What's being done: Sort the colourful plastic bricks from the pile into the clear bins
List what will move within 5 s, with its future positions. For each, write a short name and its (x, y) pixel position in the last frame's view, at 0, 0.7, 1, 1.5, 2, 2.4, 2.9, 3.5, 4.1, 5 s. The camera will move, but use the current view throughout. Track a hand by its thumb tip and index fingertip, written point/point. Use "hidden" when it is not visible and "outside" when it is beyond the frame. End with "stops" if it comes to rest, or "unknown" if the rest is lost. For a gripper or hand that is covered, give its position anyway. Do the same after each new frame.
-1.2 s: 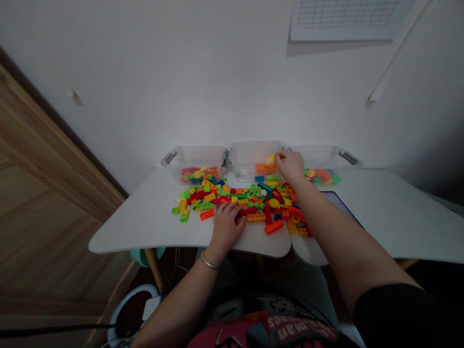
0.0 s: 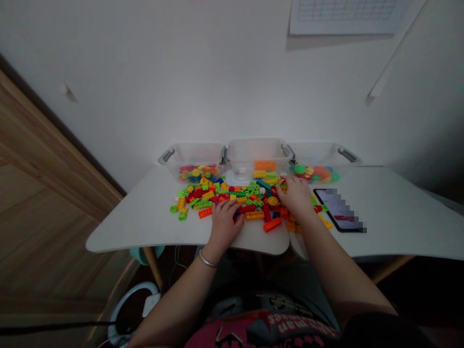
long thin yellow brick: (272, 181) (270, 183) (269, 182) (269, 182) (270, 180) (261, 191) (248, 210) (208, 196) (197, 153) (204, 163)
left hand: (241, 215)/(242, 205) (241, 215)/(242, 206) (241, 215)/(242, 206) (241, 215)/(242, 206) (240, 215)/(242, 206) (239, 213)/(238, 201) (238, 213)/(240, 204) (217, 199)/(214, 196) (191, 155)/(190, 152) (226, 184)/(227, 174)
right hand: (278, 187)/(281, 178) (277, 185)/(277, 182) (279, 185)/(278, 185) (281, 184)/(278, 181) (276, 184)/(277, 178) (267, 195)/(266, 188) (257, 213)/(254, 205) (257, 213)/(253, 208) stops

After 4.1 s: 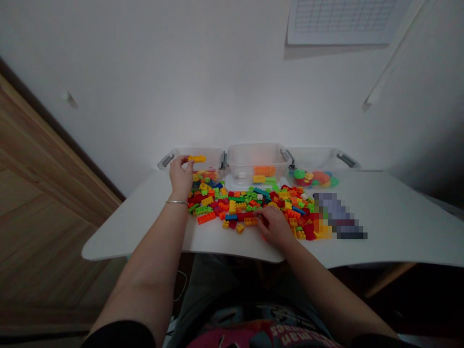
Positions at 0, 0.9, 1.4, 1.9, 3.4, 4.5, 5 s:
long thin yellow brick: (196, 159) (204, 169) (207, 175) stops
long teal brick: (262, 192) (262, 192) (262, 192) (263, 193) (250, 198) (251, 210) (275, 156)
left hand: (191, 161)/(189, 158) (225, 190)/(226, 180) (242, 214)/(244, 206) (250, 201)/(259, 193) (244, 205)/(246, 193) (237, 218)/(233, 203) (237, 219)/(234, 205)
right hand: (258, 219)/(254, 216) (258, 218)/(253, 218) (260, 218)/(255, 219) (260, 217)/(256, 218) (262, 215)/(260, 204) (258, 217)/(257, 211) (281, 165)/(282, 159)

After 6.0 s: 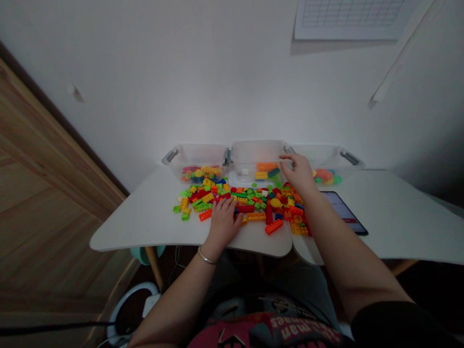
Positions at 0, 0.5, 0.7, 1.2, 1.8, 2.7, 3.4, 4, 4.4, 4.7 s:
round yellow piece: (276, 203) (276, 203) (275, 203) (275, 203) (274, 199) (247, 213) (202, 168) (195, 157) hidden hidden
left hand: (240, 214)/(238, 202) (240, 214)/(238, 202) (240, 214)/(238, 202) (240, 214)/(238, 202) (239, 214)/(238, 202) (245, 218)/(245, 216) (202, 173)/(199, 171) (196, 162)/(191, 161) (197, 161)/(194, 158) (203, 176)/(201, 168)
right hand: (281, 164)/(279, 160) (271, 201)/(271, 194) (275, 205)/(273, 198) (279, 206)/(269, 198) (275, 203)/(271, 195) (250, 218)/(248, 213) stops

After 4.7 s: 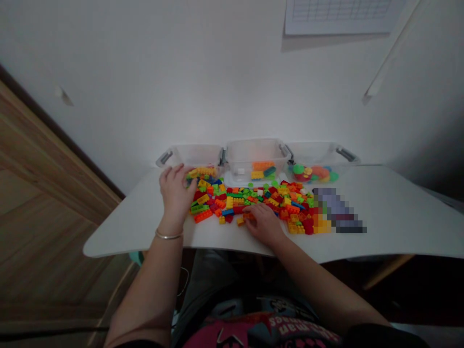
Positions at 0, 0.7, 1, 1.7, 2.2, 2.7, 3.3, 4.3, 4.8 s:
long amber yellow brick: (248, 217) (248, 217) (248, 217) (250, 212) (269, 167) (263, 157) (263, 172) stops
left hand: (196, 178)/(194, 170) (232, 216)/(233, 204) (234, 217)/(236, 205) (240, 218)/(240, 208) stops
right hand: (247, 217)/(243, 213) (247, 218)/(245, 211) (251, 219)/(247, 209) (254, 217)/(250, 208) (271, 172)/(273, 169) (269, 157)/(266, 154) (269, 158)/(265, 155) (250, 216)/(245, 207) (250, 214)/(248, 210)

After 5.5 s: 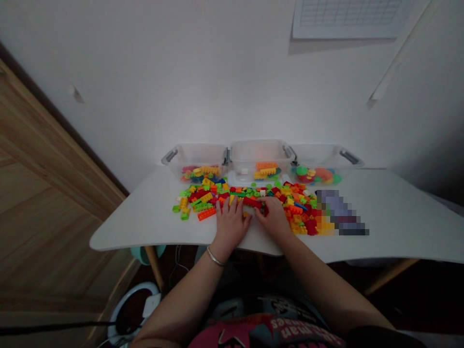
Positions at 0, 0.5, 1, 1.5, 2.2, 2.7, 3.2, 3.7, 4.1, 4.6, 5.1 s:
long dark red brick: (252, 203) (266, 178) (258, 149) (249, 174) stops
long bright orange brick: (273, 223) (273, 223) (273, 223) (273, 223) (273, 223) (268, 222) (262, 220) (260, 220) (258, 217) (260, 221) (260, 221)
small red piece: hidden hidden hidden hidden hidden hidden hidden hidden hidden (260, 209) (292, 182)
left hand: (249, 214)/(243, 202) (246, 215)/(245, 202) (246, 215)/(245, 202) (246, 215)/(245, 202) (246, 214)/(245, 202) (247, 215)/(245, 202) (247, 214)/(245, 202) (245, 214)/(245, 202) (238, 212)/(241, 201) (242, 211)/(238, 199) (244, 211)/(239, 199)
right hand: (257, 207)/(255, 202) (270, 183)/(270, 179) (262, 153)/(263, 152) (260, 156)/(261, 161) (271, 211)/(267, 206) (263, 223)/(260, 211) (257, 220)/(254, 211) (254, 218)/(253, 211) (253, 216)/(251, 214) (255, 210)/(255, 209) (285, 182)/(287, 178)

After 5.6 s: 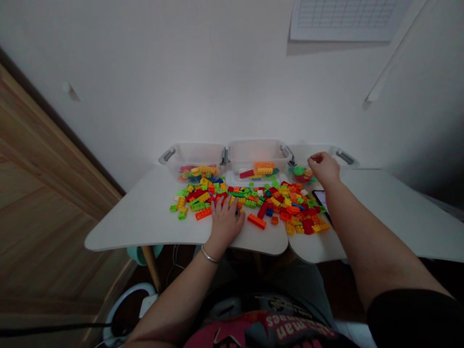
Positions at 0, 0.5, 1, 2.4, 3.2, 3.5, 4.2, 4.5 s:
short yellow brick: (295, 189) (295, 189) (295, 189) (296, 181) (275, 153) hidden hidden hidden
right hand: (310, 160)/(311, 160) (310, 161)/(312, 160) (288, 190)/(287, 186) (293, 185)/(296, 177) (273, 153)/(276, 150) (273, 154)/(277, 149) (257, 198)/(255, 194) (253, 220)/(253, 216)

